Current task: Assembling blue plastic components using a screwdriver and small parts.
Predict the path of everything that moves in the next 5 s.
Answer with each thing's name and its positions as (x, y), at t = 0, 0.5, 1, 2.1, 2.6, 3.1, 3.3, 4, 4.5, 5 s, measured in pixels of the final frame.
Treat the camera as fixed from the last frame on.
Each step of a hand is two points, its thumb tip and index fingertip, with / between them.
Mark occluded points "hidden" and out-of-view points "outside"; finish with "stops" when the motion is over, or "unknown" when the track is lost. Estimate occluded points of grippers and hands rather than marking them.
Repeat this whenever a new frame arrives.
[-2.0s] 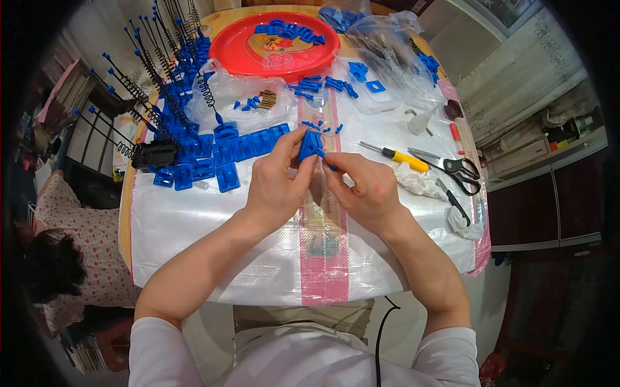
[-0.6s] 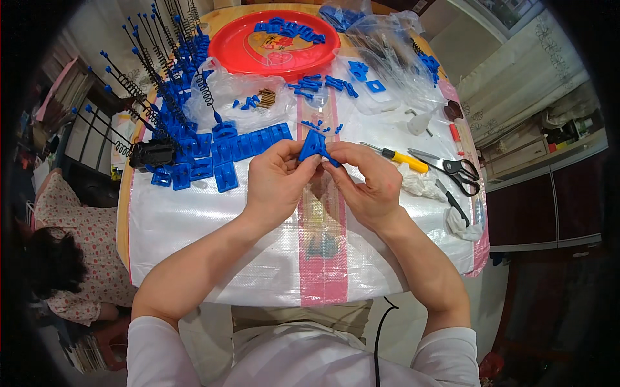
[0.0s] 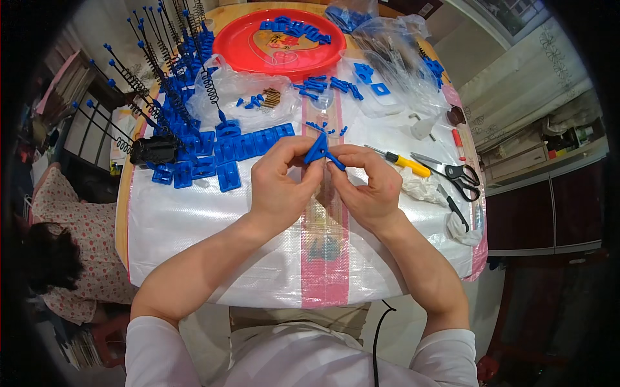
blue plastic base plate: (317, 148) (322, 154) (329, 157) (326, 158) (323, 160) (322, 157) (322, 157) (323, 155) (315, 149) (299, 125)
left hand: (320, 160)/(316, 146) (324, 165)/(323, 150) (327, 170)/(326, 152) (322, 169)/(325, 153) (322, 169)/(320, 156) (321, 168)/(321, 154) (321, 166)/(321, 153) (322, 163)/(321, 157) (317, 156)/(316, 147) (302, 139)/(303, 132)
right hand: (333, 166)/(340, 158) (336, 169)/(343, 158) (335, 169)/(342, 160) (336, 168)/(340, 157) (334, 169)/(335, 157) (335, 168)/(335, 156) (332, 168)/(335, 156) (333, 167)/(335, 156) (328, 165)/(337, 148) (384, 134)/(391, 122)

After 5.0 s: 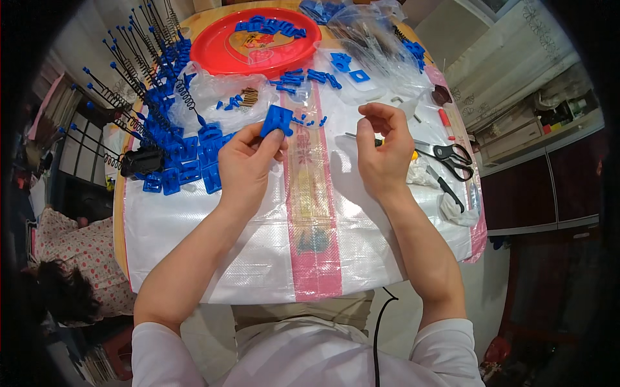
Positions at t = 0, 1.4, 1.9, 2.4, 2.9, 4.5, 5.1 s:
blue plastic base plate: (277, 121) (334, 184) (328, 166) (308, 141) (311, 145) (319, 143) (316, 144)
small blue plastic pivot arm: hidden hidden (312, 160) (286, 138) (291, 140) hidden (316, 152)
left hand: (280, 134)/(282, 127) (323, 197)/(333, 182) (315, 175)/(325, 165) (295, 152)/(309, 146) (298, 153)/(312, 150) (309, 153)/(318, 141) (307, 152)/(317, 141)
right hand: (363, 120)/(368, 107) (253, 89)/(256, 85) (310, 69)/(307, 54) (333, 147)/(338, 139) (323, 154)/(330, 146) (323, 160)/(324, 124) (323, 159)/(319, 125)

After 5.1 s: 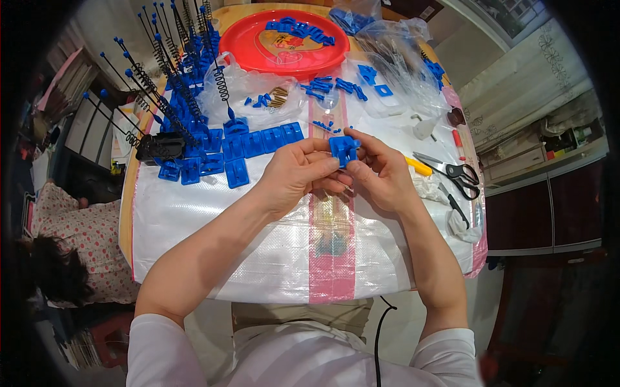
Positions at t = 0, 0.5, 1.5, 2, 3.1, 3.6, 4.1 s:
blue plastic base plate: (343, 151) (349, 153) (355, 129) stops
small blue plastic pivot arm: (343, 159) (334, 148) hidden hidden hidden hidden (363, 125)
left hand: (335, 158)/(343, 148) (336, 161)/(347, 157) (266, 111)/(268, 103) (264, 107)/(265, 106) (262, 111)/(263, 109) (266, 109)/(264, 105) (334, 120)/(330, 112)
right hand: (349, 166)/(347, 133) (349, 168)/(352, 132) (358, 141)/(363, 115) (358, 141)/(362, 115) (359, 140)/(364, 111) (362, 135)/(363, 123) (366, 132)/(365, 123)

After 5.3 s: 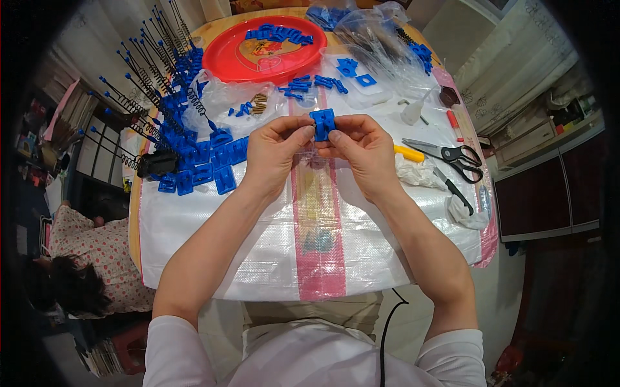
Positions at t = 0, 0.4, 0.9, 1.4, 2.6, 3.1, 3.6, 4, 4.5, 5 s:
small blue plastic pivot arm: (321, 130) (316, 126) (311, 122) (306, 118) (305, 119) (308, 116) (303, 116) (305, 117) (307, 117) hidden
yellow-handled screwdriver: (398, 150) (398, 150) (398, 150) (398, 150) (400, 135) (384, 135) (373, 150) (368, 149) (374, 147) (377, 146)
right hand: (333, 133)/(333, 121) (329, 138)/(331, 124) (332, 135)/(333, 124) (328, 139)/(325, 127) (399, 136)/(403, 133) (390, 149)/(399, 134) (386, 163)/(388, 151) (381, 161)/(382, 151) (371, 157)/(383, 142) (375, 150)/(379, 142)

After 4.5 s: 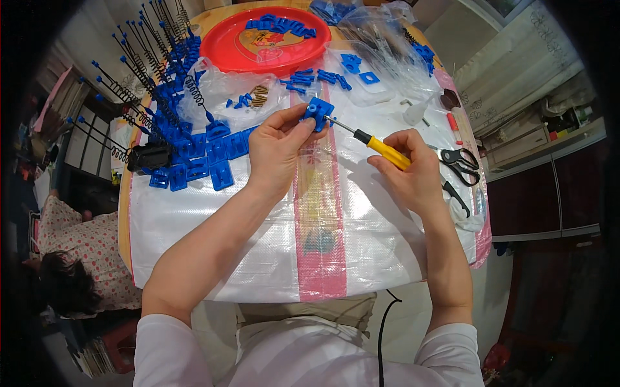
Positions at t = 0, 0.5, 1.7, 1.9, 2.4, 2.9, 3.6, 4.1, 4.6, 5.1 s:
blue plastic base plate: (319, 113) (322, 115) (307, 112) (304, 111) (303, 104) (277, 114) (276, 123) (280, 122) (284, 125) (289, 125)
yellow-handled screwdriver: (378, 146) (380, 145) (372, 140) (370, 136) (370, 130) (351, 128) (346, 142) (349, 141) (352, 142) (354, 143)
left hand: (310, 120)/(311, 107) (312, 123)/(312, 109) (299, 117)/(298, 107) (296, 116)/(296, 107) (297, 109)/(293, 100) (268, 117)/(264, 111) (267, 127)/(266, 119) (272, 128)/(269, 117) (276, 132)/(274, 120) (282, 131)/(279, 119)
right hand: (375, 156)/(387, 141) (379, 149)/(383, 141) (381, 153)/(394, 137) (380, 150)/(390, 139) (383, 145)/(385, 135) (359, 141)/(368, 128) (353, 155)/(363, 145) (358, 152)/(365, 139) stops

